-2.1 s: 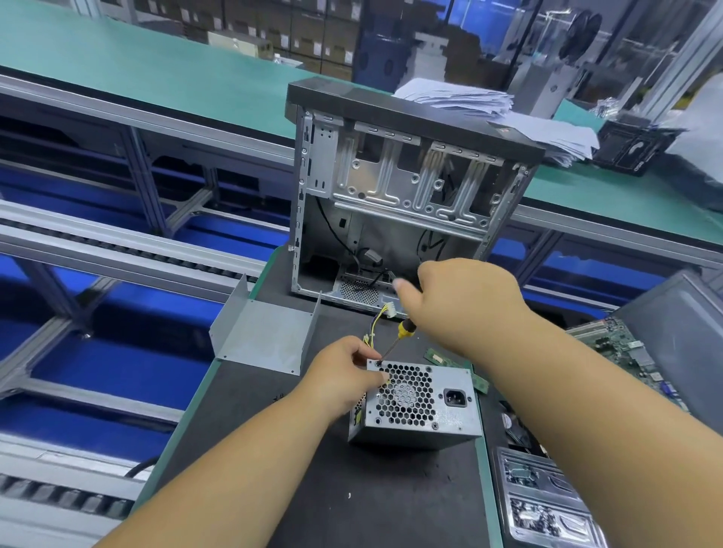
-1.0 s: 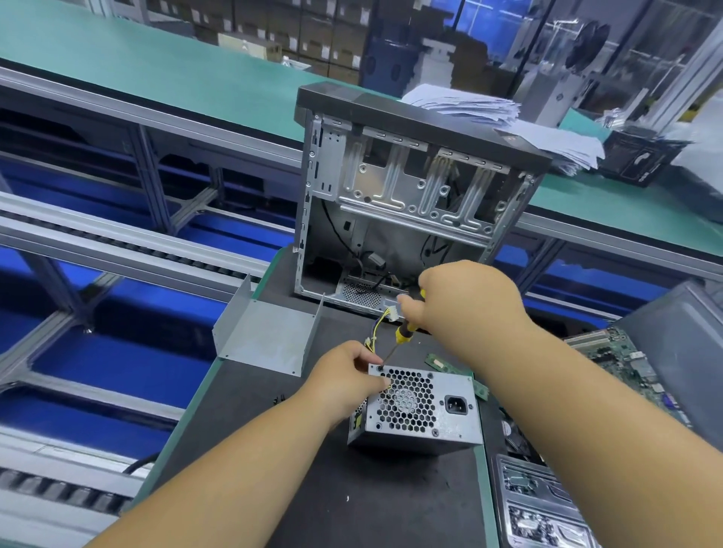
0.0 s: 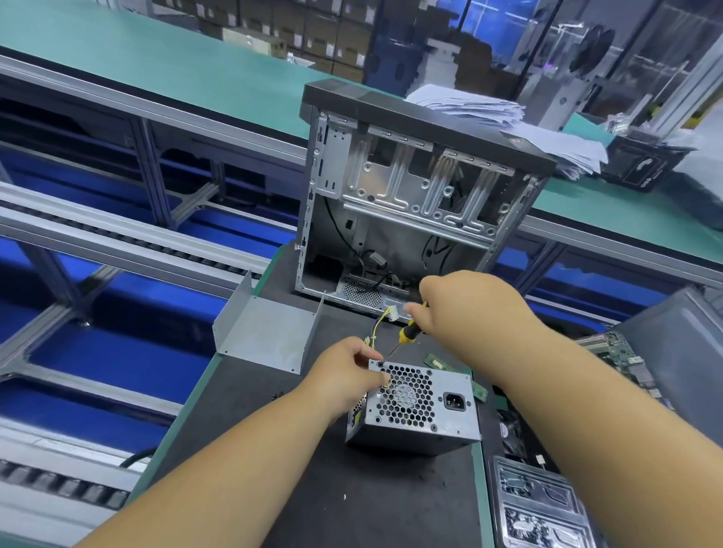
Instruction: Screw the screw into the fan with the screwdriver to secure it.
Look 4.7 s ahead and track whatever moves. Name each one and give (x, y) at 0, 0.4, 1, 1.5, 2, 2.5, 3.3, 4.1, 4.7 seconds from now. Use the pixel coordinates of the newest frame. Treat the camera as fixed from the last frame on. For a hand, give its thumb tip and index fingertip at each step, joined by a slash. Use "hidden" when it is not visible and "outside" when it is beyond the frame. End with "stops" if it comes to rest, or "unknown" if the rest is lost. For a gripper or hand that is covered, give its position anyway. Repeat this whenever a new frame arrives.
right hand: (408, 297)/(444, 309) (398, 311)/(416, 304) (412, 308)/(428, 302) (408, 318)/(425, 313) (413, 319)/(416, 311) (396, 326)/(413, 310) (403, 326)/(415, 316) (408, 311)/(435, 317) (405, 331)/(418, 316)

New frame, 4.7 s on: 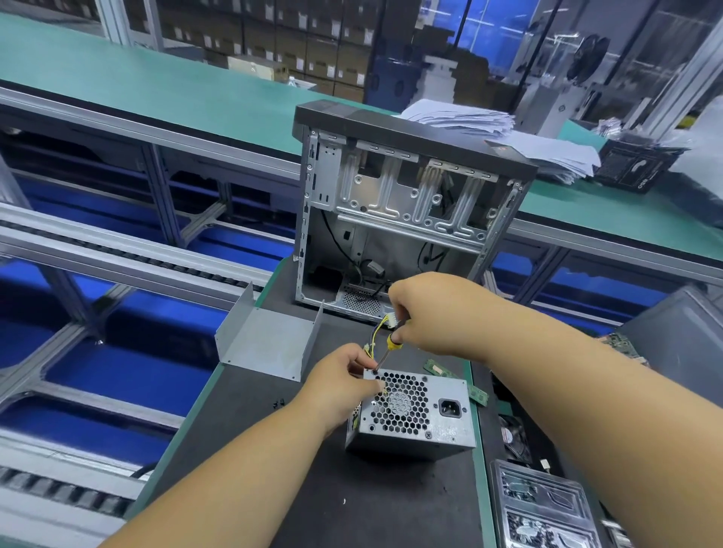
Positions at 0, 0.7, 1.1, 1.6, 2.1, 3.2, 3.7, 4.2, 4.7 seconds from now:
yellow and black screwdriver: (394, 341) (396, 340) (399, 339) (393, 338) (415, 339) (385, 355) (399, 358) (396, 352) (402, 358)
small black screw: hidden hidden hidden hidden hidden hidden hidden (300, 336) (331, 342)
left hand: (384, 383)/(375, 370) (382, 381)/(375, 368) (381, 378)/(376, 366) (379, 378)/(374, 366) (376, 376)/(379, 367) (278, 400)/(280, 397) (285, 401)/(283, 400) (294, 336)/(302, 336) (328, 340)/(333, 342)
right hand: (393, 332)/(406, 318) (393, 331)/(416, 320) (401, 325)/(423, 320) (397, 316)/(403, 314) (425, 326)/(434, 326) (405, 355)/(405, 359) (422, 362)/(422, 366) (420, 356)/(420, 359) (427, 359)/(429, 363)

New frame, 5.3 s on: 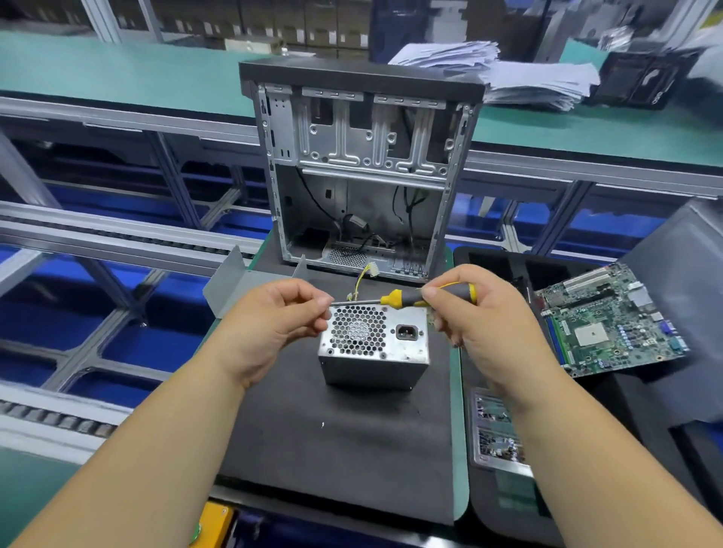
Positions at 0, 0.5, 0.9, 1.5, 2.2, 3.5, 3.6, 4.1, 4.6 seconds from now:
yellow and black screwdriver: (403, 298) (422, 305) (344, 319) (328, 317) (309, 312) (312, 314) (315, 314) (328, 321) (331, 322)
small black screw: (332, 304) (349, 330) (328, 348) (328, 350) (323, 346) (323, 347) (324, 348) stops
left hand: (327, 302)/(329, 305) (338, 302)/(346, 291) (315, 375)/(326, 339) (330, 355)/(328, 351) (331, 352)/(329, 345) (331, 353)/(328, 347) stops
right hand: (425, 290)/(426, 293) (441, 283)/(446, 299) (343, 306)/(353, 313) (328, 312)/(336, 300) (302, 291)/(323, 280) (314, 290)/(320, 283) (307, 285)/(335, 287) (321, 276)/(355, 293) (332, 267)/(364, 299)

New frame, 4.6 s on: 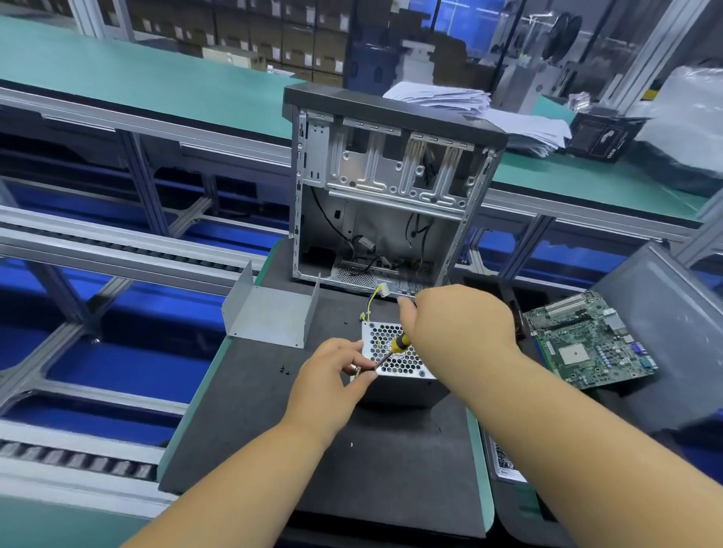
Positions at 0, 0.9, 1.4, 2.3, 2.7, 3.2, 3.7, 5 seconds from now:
yellow and black screwdriver: (400, 342) (396, 351) (395, 356) (393, 349) (420, 343) (459, 324) (458, 312) (392, 347)
power supply module with fan grille: (403, 366) (403, 366) (403, 366) (403, 366) (403, 366) (409, 366) (408, 348) (412, 392)
left hand: (373, 374)/(375, 371) (373, 380)/(375, 375) (373, 380)/(376, 376) (369, 382)/(371, 364) (371, 374)/(371, 364) (373, 344)/(363, 326) (360, 350)/(365, 330) (396, 341)/(406, 359)
right hand: (400, 290)/(432, 322) (390, 310)/(409, 314) (386, 314)/(427, 332) (390, 317)/(411, 323) (435, 312)/(443, 327) (474, 339)/(463, 336) (473, 328)/(464, 323) (453, 390)/(449, 385)

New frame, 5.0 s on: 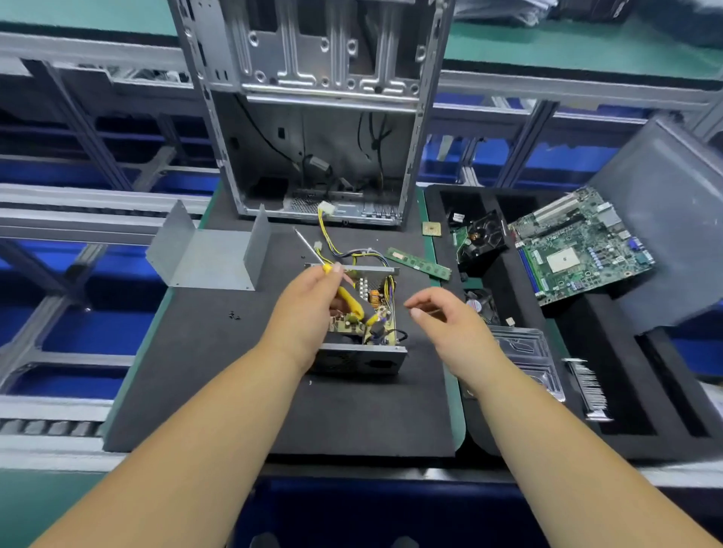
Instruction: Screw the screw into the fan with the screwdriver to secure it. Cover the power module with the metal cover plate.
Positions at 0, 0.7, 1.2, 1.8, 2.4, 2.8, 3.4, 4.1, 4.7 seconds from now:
yellow and black screwdriver: (332, 275) (357, 276) (354, 274) (352, 272) (352, 273) (352, 273) (389, 269) (446, 334) (435, 327)
left hand: (335, 266)/(350, 285) (362, 276)/(340, 301) (363, 276)/(336, 300) (362, 274)/(337, 301) (362, 277)/(336, 301) (363, 276)/(335, 301) (397, 293)/(376, 293) (331, 258)/(328, 260) (321, 237)/(329, 234)
right hand: (412, 313)/(405, 308) (395, 346)/(395, 346) (392, 344)/(390, 344) (392, 345)/(389, 344) (392, 349)/(391, 347) (396, 351)/(388, 348) (388, 284)/(383, 275) (437, 326)/(454, 325) (405, 284)/(414, 291)

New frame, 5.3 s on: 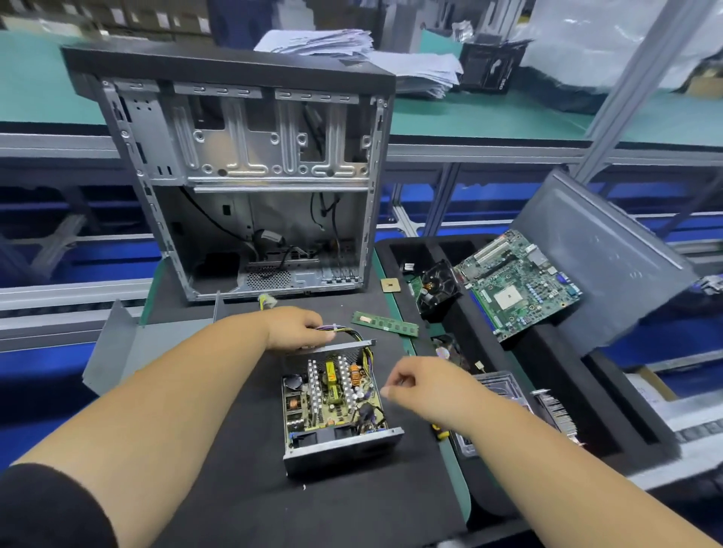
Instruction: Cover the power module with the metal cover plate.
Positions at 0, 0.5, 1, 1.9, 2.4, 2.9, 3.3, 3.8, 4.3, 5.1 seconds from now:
grey U-shaped metal cover plate: (147, 350) (147, 350) (147, 350) (164, 346) (159, 349) (170, 331) (235, 277) (268, 256) (319, 281) (340, 291)
left hand: (333, 335)/(312, 343) (312, 362)/(302, 344) (286, 395)/(274, 386) (218, 359)/(210, 375) (213, 342)/(208, 343) (135, 328)/(138, 322) (150, 286)/(179, 277) (182, 271)/(206, 252) (254, 258)/(273, 252) (285, 241)/(296, 243)
right hand: (381, 393)/(391, 394) (393, 421)/(389, 412) (392, 348)/(371, 348) (331, 324)/(323, 326) (332, 319)/(323, 321) (326, 313)/(317, 318) (329, 285)/(323, 279) (347, 285)/(349, 251) (386, 340)/(336, 228) (398, 350)/(328, 254)

